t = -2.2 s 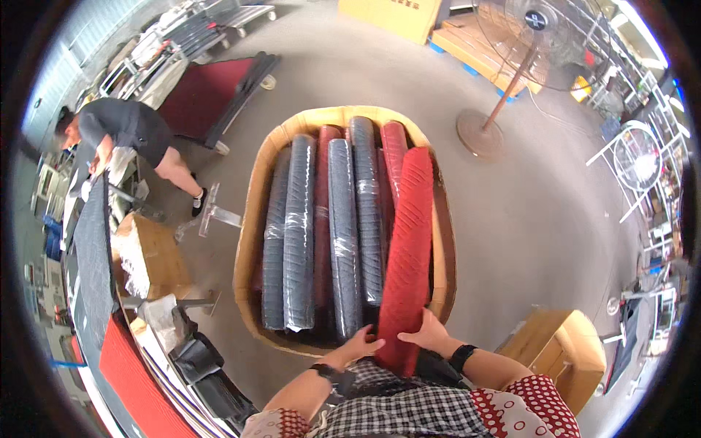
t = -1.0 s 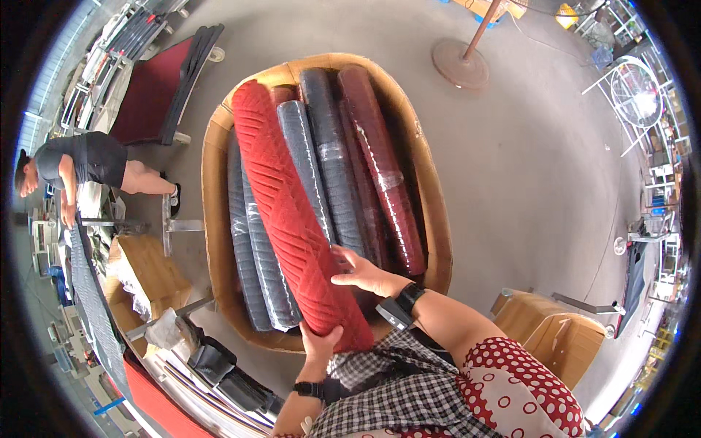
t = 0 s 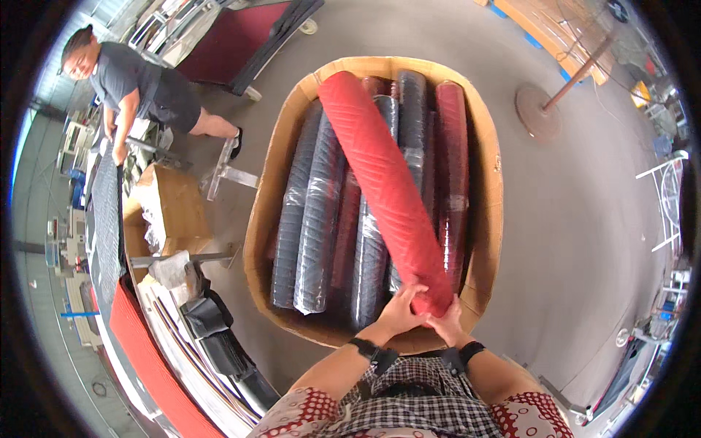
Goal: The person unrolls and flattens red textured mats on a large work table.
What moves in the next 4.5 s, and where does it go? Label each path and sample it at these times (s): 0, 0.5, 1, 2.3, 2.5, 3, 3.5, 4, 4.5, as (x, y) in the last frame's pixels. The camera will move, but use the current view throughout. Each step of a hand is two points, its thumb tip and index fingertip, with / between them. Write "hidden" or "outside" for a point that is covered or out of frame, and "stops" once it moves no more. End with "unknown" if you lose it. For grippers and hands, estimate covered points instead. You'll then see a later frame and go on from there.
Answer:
red basket-weave textured mat: (389, 186) (415, 186) (456, 200) (416, 199) (413, 201) (392, 218) (392, 293) (384, 348) outside
dark red rolled mat in plastic wrap: (453, 192) (453, 192) (453, 192) (453, 192) (453, 192) (444, 194) (446, 154) hidden hidden
left hand: (429, 314)/(426, 285) (351, 287)/(339, 287) (338, 266)/(339, 273) (395, 293)/(363, 264) (403, 291)/(367, 257) (330, 312)/(334, 289) (334, 381)/(341, 358) outside/(344, 420) outside
right hand: (421, 317)/(452, 291) (434, 318)/(452, 313) (442, 331)/(449, 334) (411, 293)/(414, 278) (422, 269)/(424, 264) (436, 281)/(458, 268) (412, 268)/(387, 266) (224, 367)/(224, 370) outside

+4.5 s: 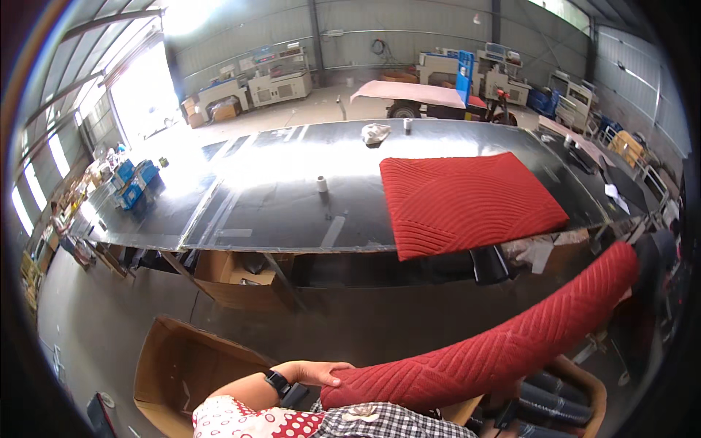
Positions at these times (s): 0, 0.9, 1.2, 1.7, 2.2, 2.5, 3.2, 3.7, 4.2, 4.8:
red basket-weave textured mat: (504, 353) (374, 205) (370, 210) (384, 217) (371, 211) (341, 191) (316, 186) (316, 169) (344, 50) (319, 133)
small white roll of plastic film: (322, 185) (322, 185) (322, 185) (250, 193) (207, 209) stops
left hand: (341, 382)/(360, 374) (329, 269)/(329, 257) (321, 199)/(314, 183) (255, 197)/(249, 189) (235, 219)/(223, 204) (301, 227)/(303, 200) (265, 227)/(265, 213) (268, 184)/(273, 168) (260, 42)/(257, 28) (267, 78)/(261, 79)
right hand: (471, 236)/(455, 223) (419, 207)/(416, 212) (421, 212)/(419, 220) (396, 228)/(398, 236) (374, 209)/(375, 220) (331, 195)/(353, 192) (316, 223)/(305, 213) (314, 223)/(305, 213) (347, 121)/(386, 92) (348, 191)/(356, 175)

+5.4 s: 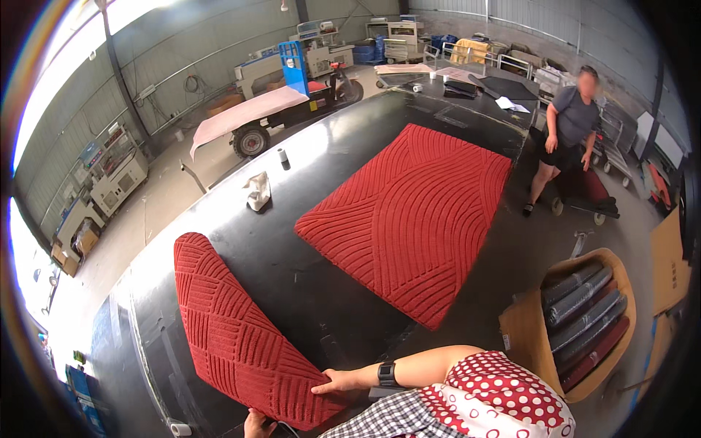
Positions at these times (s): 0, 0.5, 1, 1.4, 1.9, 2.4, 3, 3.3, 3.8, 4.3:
red basket-weave textured mat: (235, 334) (240, 337) (253, 338) (256, 338) (250, 342) (322, 335) (338, 318) (330, 313) (292, 316) (288, 317)
left hand: (251, 406)/(265, 402) (249, 405)/(268, 388) (254, 410)/(259, 389) (231, 413)/(242, 398) (261, 429)/(257, 431) (301, 428)/(314, 427) (242, 363)/(281, 364) (244, 303)/(264, 311) (224, 364)/(212, 360) (207, 341)/(218, 342)
right hand: (312, 387)/(315, 377) (320, 377)/(312, 378) (321, 366)/(305, 391) (345, 339)/(327, 356) (333, 346)/(316, 360) (437, 345)/(437, 321) (458, 342)/(436, 348) (452, 356)/(438, 347) (426, 355)/(436, 326) (434, 336)/(426, 341)

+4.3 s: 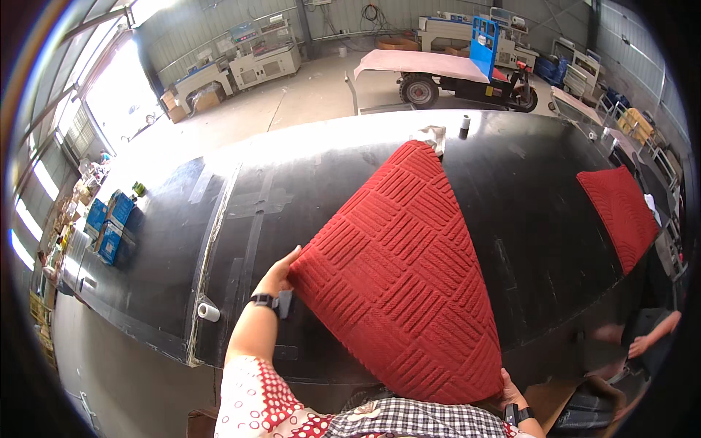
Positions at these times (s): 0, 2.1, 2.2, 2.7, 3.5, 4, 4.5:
red basket-weave textured mat: (403, 274) (360, 273) (359, 272) (384, 261) (441, 257) (440, 256) (417, 251)
left hand: (302, 249)/(310, 256) (260, 327)/(241, 311) (322, 302)/(307, 278) (388, 295)/(379, 271) (382, 296)/(375, 273) (378, 300)/(372, 275) (379, 303)/(372, 278)
right hand: (503, 368)/(486, 366) (463, 356)/(498, 341) (466, 362)/(496, 344) (460, 375)/(475, 354) (533, 328)/(535, 325) (556, 309)/(562, 303) (551, 298)/(546, 298)

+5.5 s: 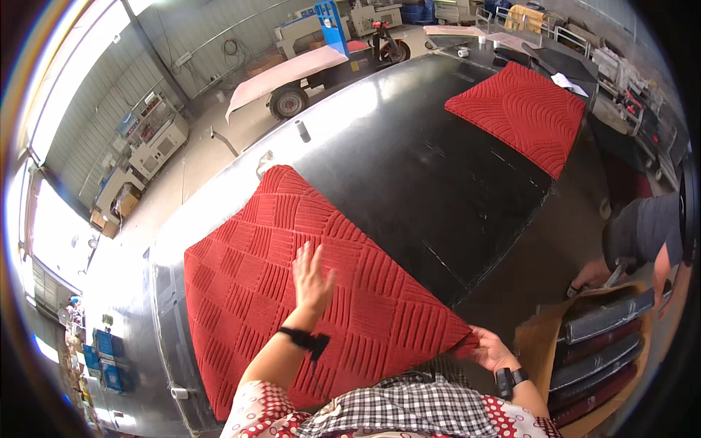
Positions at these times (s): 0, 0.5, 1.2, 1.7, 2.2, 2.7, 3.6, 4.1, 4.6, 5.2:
red basket-weave textured mat: (296, 293) (295, 279) (300, 263) (318, 259) (329, 260) (366, 231) (367, 210) (349, 205) (385, 197) (405, 208)
left hand: (331, 267)/(315, 243) (346, 252)/(327, 238) (350, 261)/(337, 244) (349, 262)/(335, 246) (339, 266)/(326, 249) (343, 268)/(328, 250) (405, 174)/(386, 158) (408, 178)/(394, 162) (401, 177)/(388, 162) (400, 174)/(394, 161)
right hand: (473, 338)/(465, 324) (460, 327)/(456, 313) (420, 293)/(411, 291) (431, 238)/(409, 239) (409, 240)/(395, 251) (447, 187)/(453, 181) (423, 152)/(418, 161) (388, 143)/(382, 138) (502, 256)/(511, 245) (503, 265)/(508, 267)

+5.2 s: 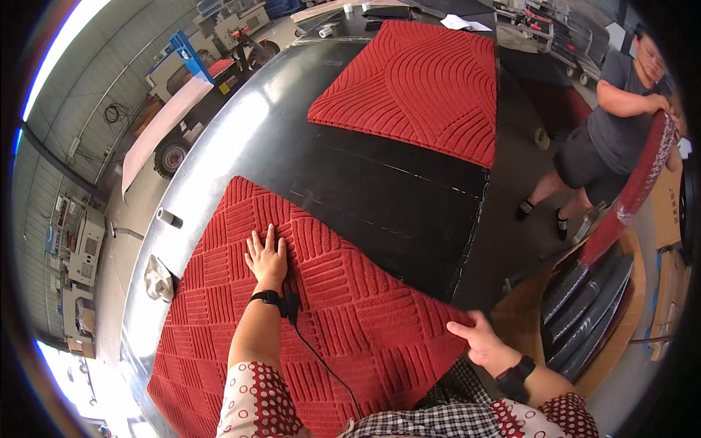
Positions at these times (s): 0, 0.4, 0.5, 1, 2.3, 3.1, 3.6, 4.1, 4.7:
red basket-weave textured mat: (290, 318) (278, 315) (284, 310) (299, 317) (332, 237) (332, 237) (332, 237) (332, 237) (364, 273)
left hand: (282, 237)/(270, 221) (359, 249)/(328, 222) (360, 248)/(330, 221) (397, 263)/(372, 231) (305, 220)/(278, 202) (235, 216)/(220, 195) (268, 188)/(244, 183) (294, 210)/(275, 196) (415, 288)/(423, 266)
right hand: (449, 321)/(456, 316) (447, 304)/(444, 298) (447, 302)/(443, 295) (440, 288)/(435, 279) (402, 283)/(399, 254) unknown

